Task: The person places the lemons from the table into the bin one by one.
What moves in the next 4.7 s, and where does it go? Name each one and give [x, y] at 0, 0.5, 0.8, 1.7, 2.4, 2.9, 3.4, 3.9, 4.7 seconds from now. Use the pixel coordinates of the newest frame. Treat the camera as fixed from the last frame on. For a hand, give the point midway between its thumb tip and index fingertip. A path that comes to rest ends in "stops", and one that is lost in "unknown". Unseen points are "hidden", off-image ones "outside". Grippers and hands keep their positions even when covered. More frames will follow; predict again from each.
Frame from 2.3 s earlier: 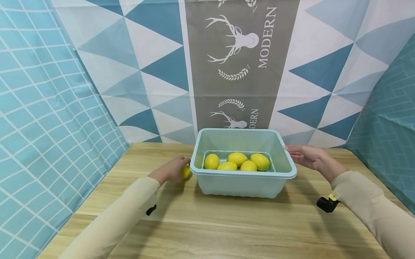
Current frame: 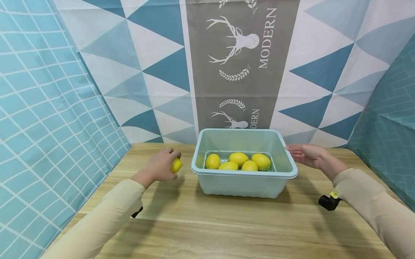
yellow lemon: [176, 165] [173, 159] [175, 154] [187, 145] [203, 142] [214, 140] [226, 134] [233, 133] [226, 152]
left hand: [172, 169] [170, 162] [171, 157] [184, 148] [200, 145] [212, 143] [224, 138] [231, 137] [228, 134]

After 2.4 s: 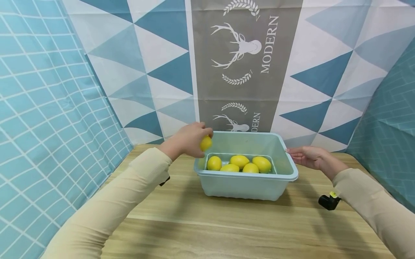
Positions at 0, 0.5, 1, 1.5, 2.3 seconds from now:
yellow lemon: [206, 143] [216, 141] [228, 136] [235, 136] [228, 154]
left hand: [203, 147] [214, 145] [226, 139] [233, 139] [231, 136]

